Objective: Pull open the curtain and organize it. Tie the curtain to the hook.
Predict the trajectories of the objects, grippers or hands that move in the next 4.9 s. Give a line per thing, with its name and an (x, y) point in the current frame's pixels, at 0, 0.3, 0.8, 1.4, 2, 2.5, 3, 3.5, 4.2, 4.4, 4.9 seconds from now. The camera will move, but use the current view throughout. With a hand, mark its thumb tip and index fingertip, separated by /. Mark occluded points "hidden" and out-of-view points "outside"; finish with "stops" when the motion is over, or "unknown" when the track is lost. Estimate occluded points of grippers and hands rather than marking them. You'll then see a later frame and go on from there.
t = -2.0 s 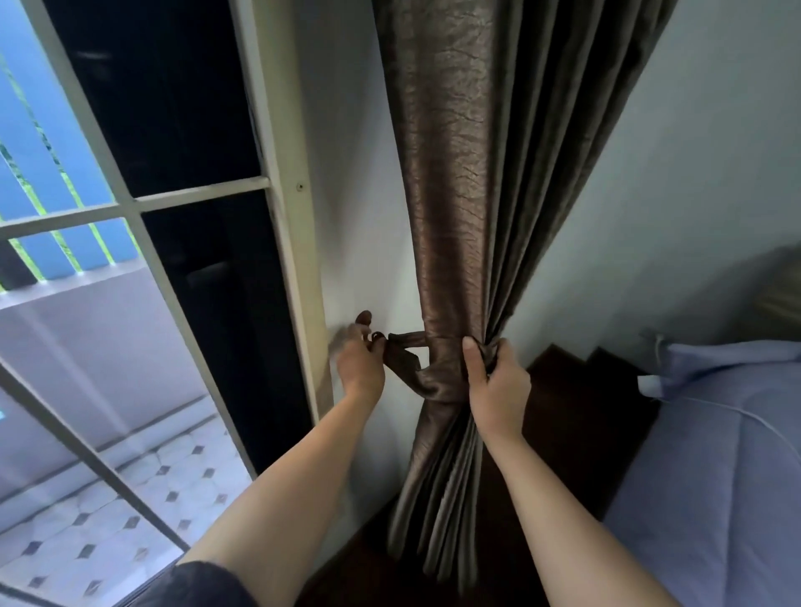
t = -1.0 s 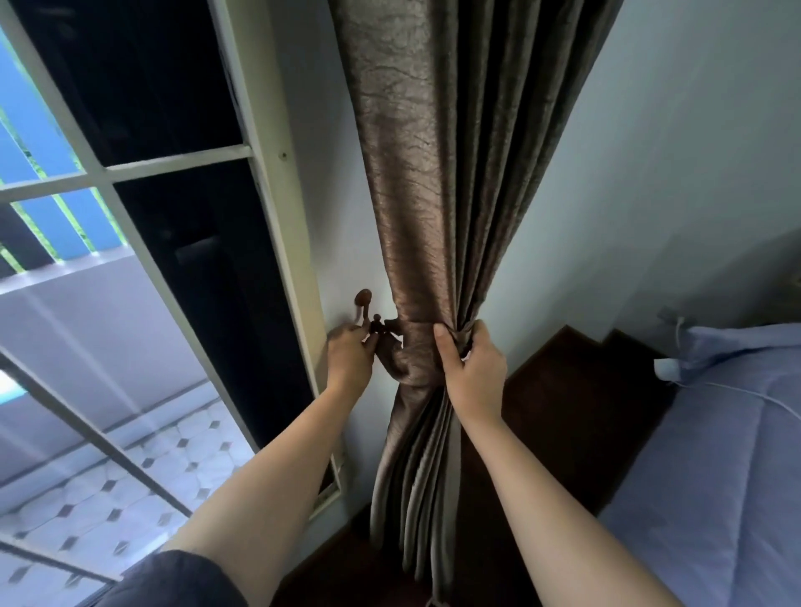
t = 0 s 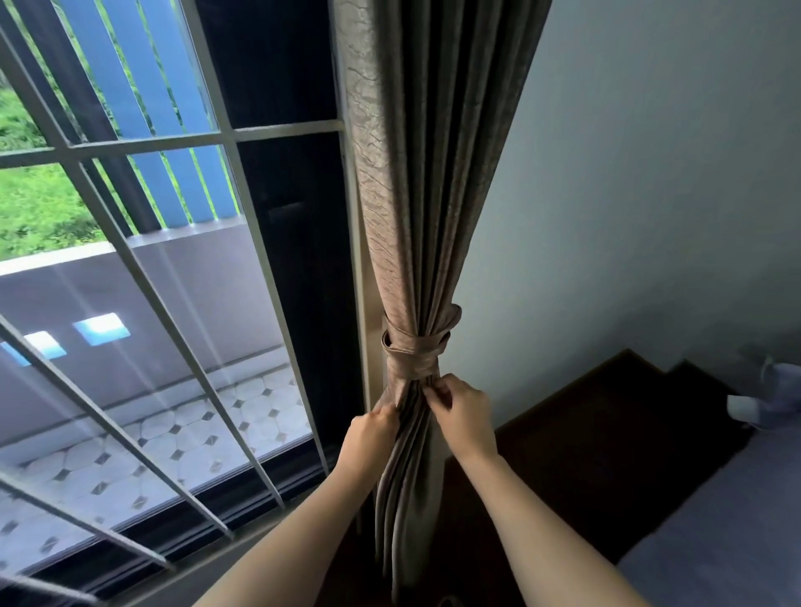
brown pleated curtain: (419, 250) (411, 257) (404, 251) (402, 256) (407, 256) (405, 247) (403, 251) (336, 371) hidden hidden hidden
left hand: (387, 441)/(390, 429) (372, 402)/(369, 403) (377, 395)/(376, 384) (378, 399)/(370, 403) (380, 400)/(378, 396) (384, 411)/(373, 417) (365, 417)/(357, 416) outside unknown
right hand: (427, 386)/(434, 391) (411, 393)/(419, 393) (413, 385)/(425, 366) (412, 391)/(415, 390) (408, 378)/(419, 379) (405, 399)/(411, 394) (396, 429)/(406, 436) outside unknown

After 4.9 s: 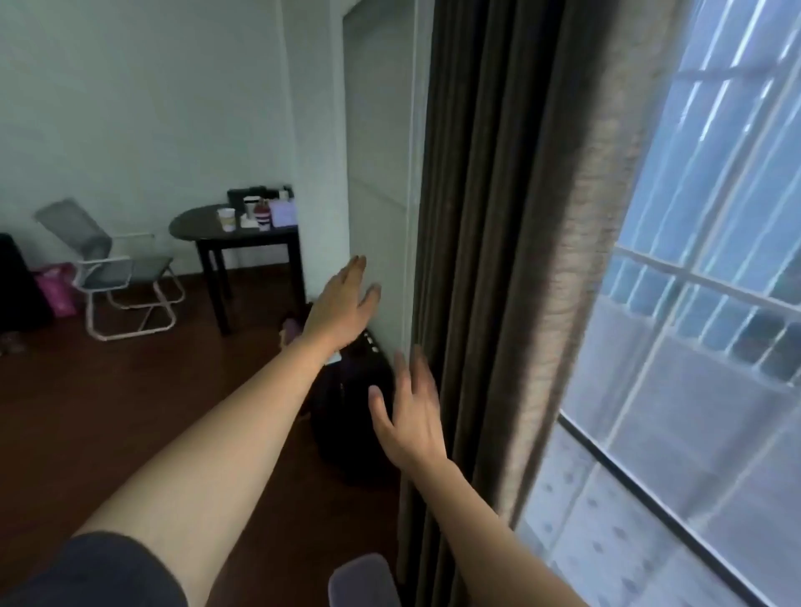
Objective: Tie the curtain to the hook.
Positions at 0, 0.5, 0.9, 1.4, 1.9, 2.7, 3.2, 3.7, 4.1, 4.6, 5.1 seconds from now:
brown pleated curtain: (501, 275) (501, 275) (516, 248) (530, 279) (523, 304) (529, 323) (539, 319) (531, 329) (523, 317) stops
left hand: (379, 276)/(364, 249) (424, 204)/(418, 186) (418, 207)/(410, 204) (424, 216)/(445, 204) (420, 230)/(439, 236) (431, 254)/(446, 246) (433, 253)/(459, 248) (422, 271)/(446, 269) (433, 258)/(458, 256) (428, 260)/(461, 248) (432, 260)/(451, 258)
right hand: (373, 378)/(401, 341) (367, 289)/(403, 276) (375, 289)/(410, 267) (395, 297)/(427, 288) (396, 321)/(411, 314) (394, 328)/(411, 324) (422, 325)/(436, 320) (407, 337)/(420, 329) (419, 296)/(443, 296) (411, 339)/(418, 334) (403, 331)/(423, 328)

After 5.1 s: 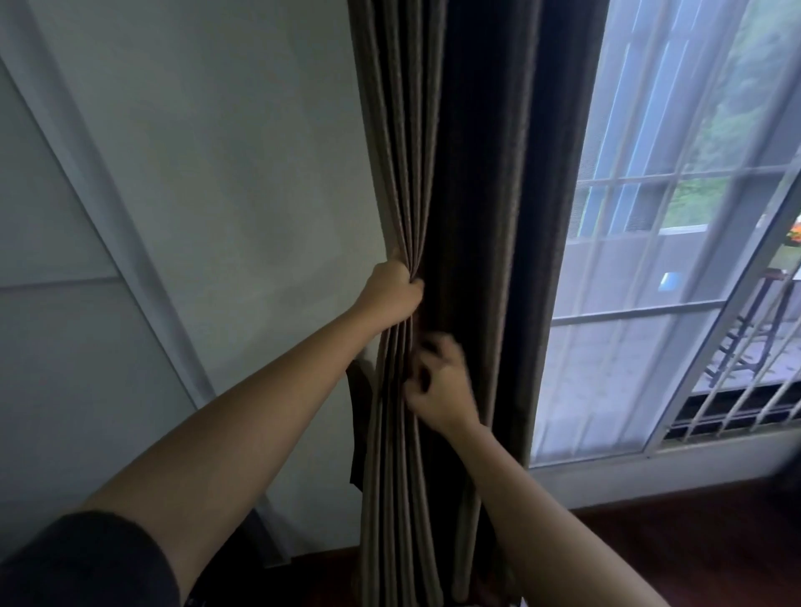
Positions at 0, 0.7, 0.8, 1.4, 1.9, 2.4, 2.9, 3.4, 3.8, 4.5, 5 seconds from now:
brown pleated curtain: (457, 282) (452, 278) (455, 280) (450, 278) (446, 277) (436, 268) (434, 260) (417, 270) (407, 263) (412, 269) (422, 265)
left hand: (420, 276)/(413, 266) (406, 278)/(409, 264) (415, 279)/(418, 260) (409, 277)/(406, 252) (420, 279)/(424, 279) (423, 284)/(422, 274) (453, 289)/(436, 288) (394, 296)/(399, 295) (386, 309)/(390, 296) (394, 281)/(394, 254) (411, 289)/(405, 252)
right hand: (412, 376)/(414, 356) (420, 393)/(415, 370) (418, 392)/(413, 364) (494, 304)/(528, 277) (479, 362)/(465, 342) (429, 386)/(412, 344) (401, 398)/(395, 341) (427, 314)/(449, 298) (410, 319)/(408, 301) (408, 340)/(405, 328) (369, 363)/(391, 331)

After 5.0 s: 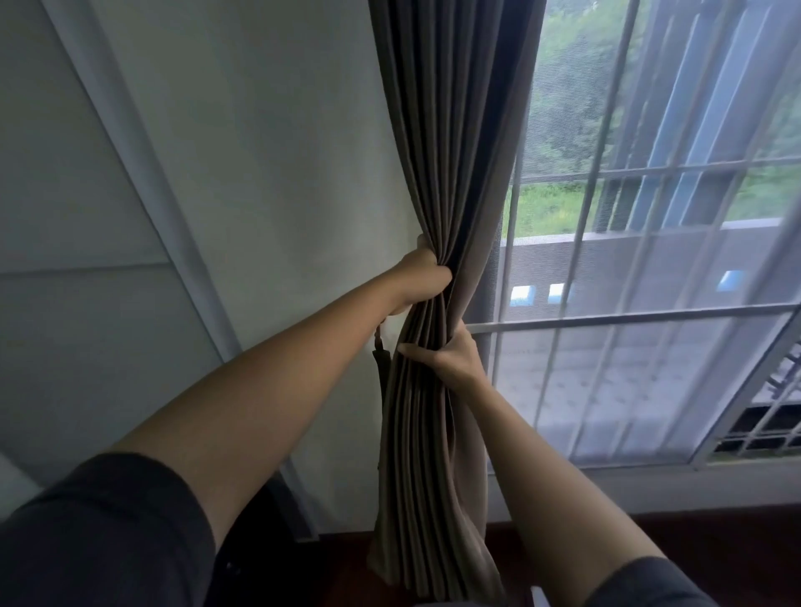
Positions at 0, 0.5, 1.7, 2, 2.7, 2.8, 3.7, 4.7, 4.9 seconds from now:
brown pleated curtain: (456, 257) (459, 254) (451, 287) (451, 290) (456, 296) (453, 299) (440, 296) (438, 299) (432, 300)
brown fabric tieback strap: (382, 375) (382, 375) (388, 394) (364, 420) (370, 399) (385, 400) (433, 386) (454, 394) (457, 394)
left hand: (443, 281)/(439, 243) (450, 281)/(443, 242) (400, 364)/(381, 365) (370, 381)/(351, 367) (374, 402)/(367, 423) (392, 405)/(385, 416) (487, 411)/(479, 413) (462, 382)/(416, 367) (463, 378)/(420, 368)
right hand: (398, 353)/(422, 322) (407, 333)/(427, 319) (434, 335)/(436, 331) (435, 335)/(438, 333) (439, 340)/(444, 336) (437, 340)/(443, 333) (427, 336)/(439, 330) (423, 340)/(436, 330) (418, 338)/(430, 328)

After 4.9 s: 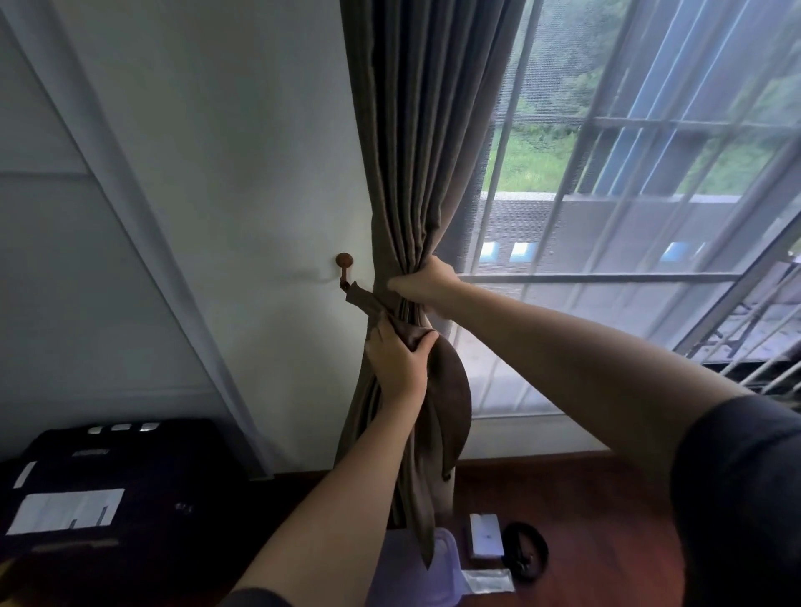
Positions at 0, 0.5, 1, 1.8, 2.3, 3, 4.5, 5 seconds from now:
brown pleated curtain: (407, 244) (410, 238) (409, 233) (399, 254) (402, 254) (411, 258) (426, 262) (428, 261)
brown fabric tieback strap: (428, 344) (377, 302) (375, 297) (413, 341) (402, 333) (403, 312) (408, 320) (408, 326)
left hand: (433, 328)/(388, 316) (434, 316)/(399, 314) (434, 316)/(410, 324) (411, 303)/(389, 319) (419, 301)/(393, 302) (370, 301)/(380, 289) (391, 322)/(397, 332) (405, 330)/(410, 325)
right hand: (390, 284)/(402, 274) (390, 278)/(404, 271) (392, 273)/(404, 268) (413, 369)/(407, 334) (368, 343)/(400, 314) (395, 313)/(408, 317) (406, 323)/(418, 327) (393, 330)/(409, 329)

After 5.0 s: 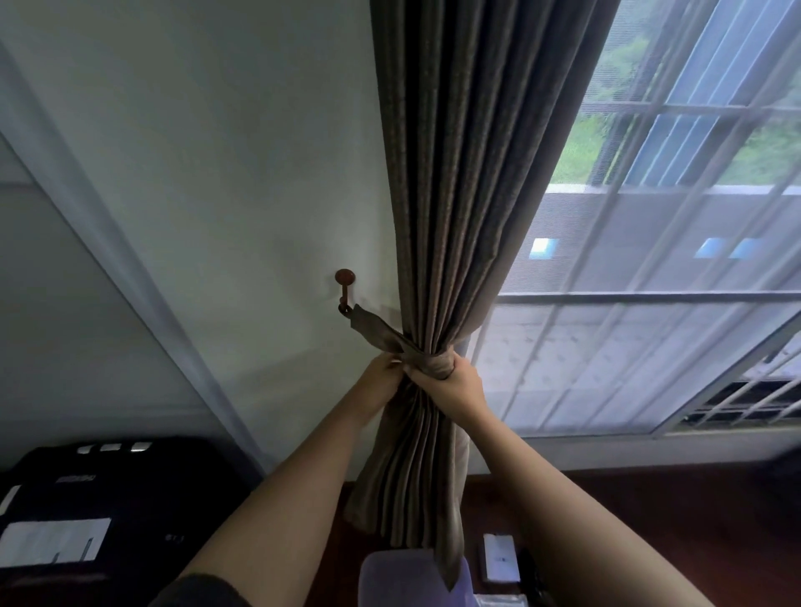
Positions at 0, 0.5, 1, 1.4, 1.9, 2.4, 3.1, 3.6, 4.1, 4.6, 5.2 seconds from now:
brown pleated curtain: (444, 282) (449, 280) (449, 282) (439, 282) (402, 292) (414, 285) (414, 286) (411, 281) (330, 286) (273, 268) (264, 263)
brown fabric tieback strap: (419, 358) (422, 359) (416, 359) (409, 368) (406, 391) (415, 387) (413, 384) (412, 383) (362, 386) (320, 368) (303, 363)
left hand: (417, 362)/(422, 354) (419, 372)/(427, 363) (384, 359)/(377, 358) (375, 398)/(344, 400) (386, 412)/(374, 430) (437, 400)/(426, 418) (428, 413)/(424, 404) (443, 391)/(397, 375) (372, 382)/(332, 380) (302, 368)/(275, 355) (288, 353)/(260, 343)
right hand: (401, 367)/(421, 361) (411, 369)/(427, 363) (413, 366)/(430, 360) (410, 376)/(425, 365) (397, 418)/(396, 400) (418, 342)/(421, 358) (412, 355)/(412, 361) (415, 361)/(407, 352) (420, 402)/(418, 419) (376, 320)/(363, 322) (345, 311)/(339, 293)

